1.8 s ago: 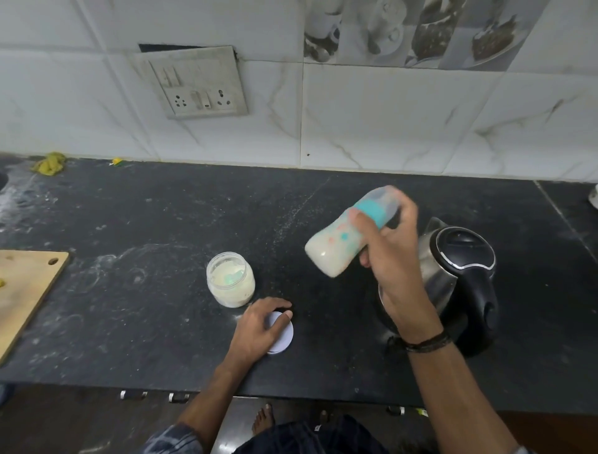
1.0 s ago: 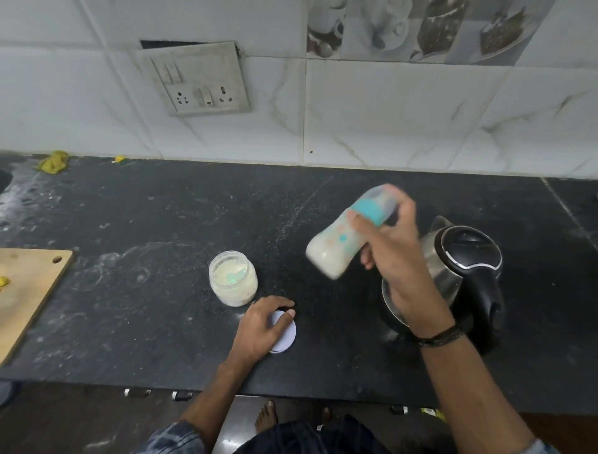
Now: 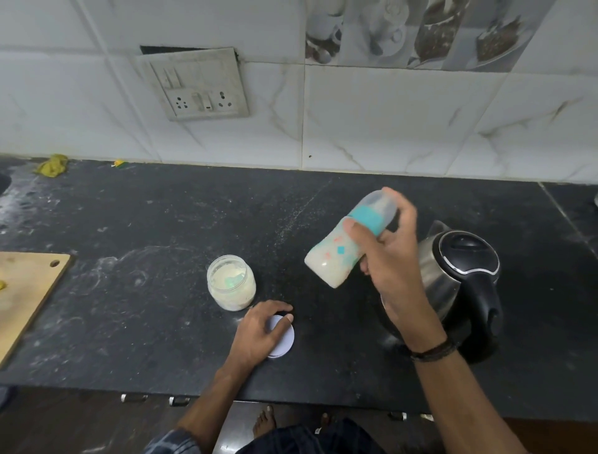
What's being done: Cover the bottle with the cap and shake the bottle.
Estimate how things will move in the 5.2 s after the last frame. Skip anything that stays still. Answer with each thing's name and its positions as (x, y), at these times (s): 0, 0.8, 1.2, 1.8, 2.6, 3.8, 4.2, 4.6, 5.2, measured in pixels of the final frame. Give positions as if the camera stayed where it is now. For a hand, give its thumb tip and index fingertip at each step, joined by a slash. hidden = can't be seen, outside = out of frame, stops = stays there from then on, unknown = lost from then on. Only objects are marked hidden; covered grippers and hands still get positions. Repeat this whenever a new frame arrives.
baby bottle with teal collar and clear cap: (350, 239) (355, 228) (353, 237) (344, 244) (388, 213) (369, 219) (361, 224) (349, 229) (359, 229)
right hand: (352, 221)/(382, 193) (355, 210)/(386, 189) (351, 219)/(379, 188) (345, 226)/(374, 196) (387, 199)/(420, 188) (373, 203)/(402, 190) (366, 205)/(397, 187) (349, 210)/(380, 187) (362, 209)/(394, 186)

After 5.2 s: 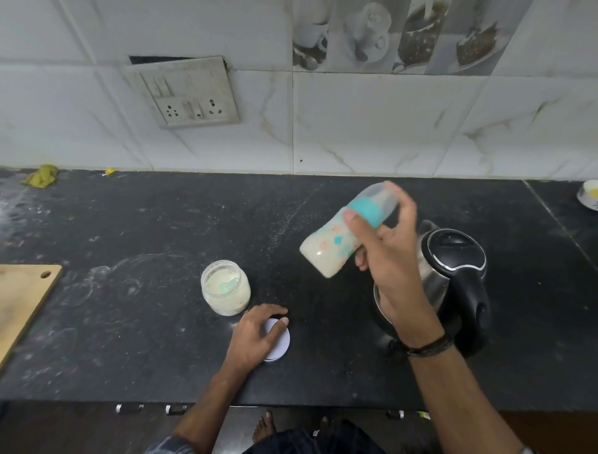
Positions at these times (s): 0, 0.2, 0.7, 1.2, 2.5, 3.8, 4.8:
baby bottle with teal collar and clear cap: (349, 229) (342, 235) (374, 215) (347, 234) (380, 214) (362, 224) (350, 230)
right hand: (350, 210)/(381, 187) (347, 211)/(377, 190) (374, 201)/(407, 190) (347, 217)/(378, 188) (381, 198)/(415, 188) (366, 205)/(396, 192) (355, 210)/(385, 189)

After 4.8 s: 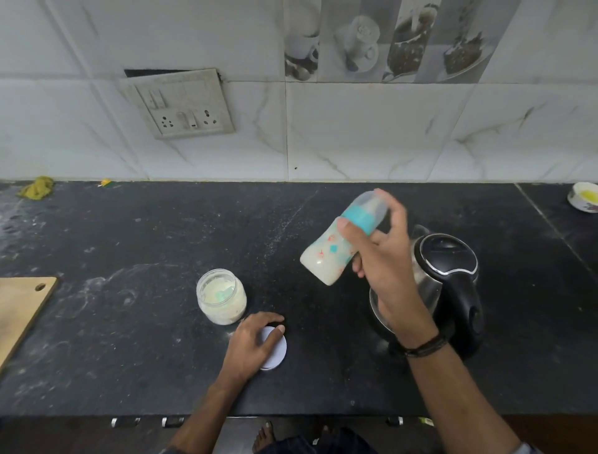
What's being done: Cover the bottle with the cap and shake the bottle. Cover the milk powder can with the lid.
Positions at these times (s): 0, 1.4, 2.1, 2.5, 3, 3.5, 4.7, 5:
baby bottle with teal collar and clear cap: (344, 237) (321, 271) (314, 290) stops
round pale lavender jar lid: (271, 347) (271, 347) (271, 347) (271, 347) (267, 347) (269, 345) (227, 277) (218, 284)
left hand: (281, 328)/(285, 321) (281, 326)/(284, 319) (281, 326)/(284, 319) (281, 326)/(284, 320) (284, 351)/(270, 315) (284, 366)/(257, 311) (223, 319)/(185, 276) (239, 316)/(201, 278)
right hand: (348, 217)/(376, 196) (308, 277)/(331, 233) (303, 299)/(319, 254) (299, 311)/(330, 260) (309, 351)/(318, 325) (288, 362)/(290, 332) (211, 289)/(230, 258) (210, 304)/(207, 263)

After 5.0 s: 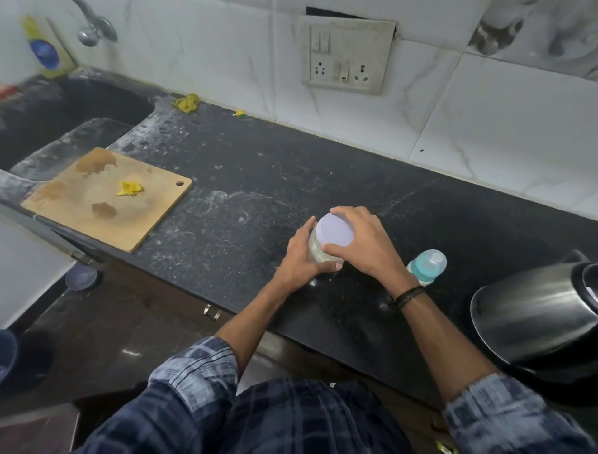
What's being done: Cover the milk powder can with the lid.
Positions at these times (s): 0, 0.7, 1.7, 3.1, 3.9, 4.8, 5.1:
left hand: (343, 268)/(314, 222) (340, 265)/(323, 226) stops
right hand: (326, 246)/(332, 210) (312, 243)/(332, 210) (312, 241)/(323, 214) (316, 245)/(330, 214) (313, 237)/(334, 210) (315, 244)/(333, 210) (319, 248)/(331, 214)

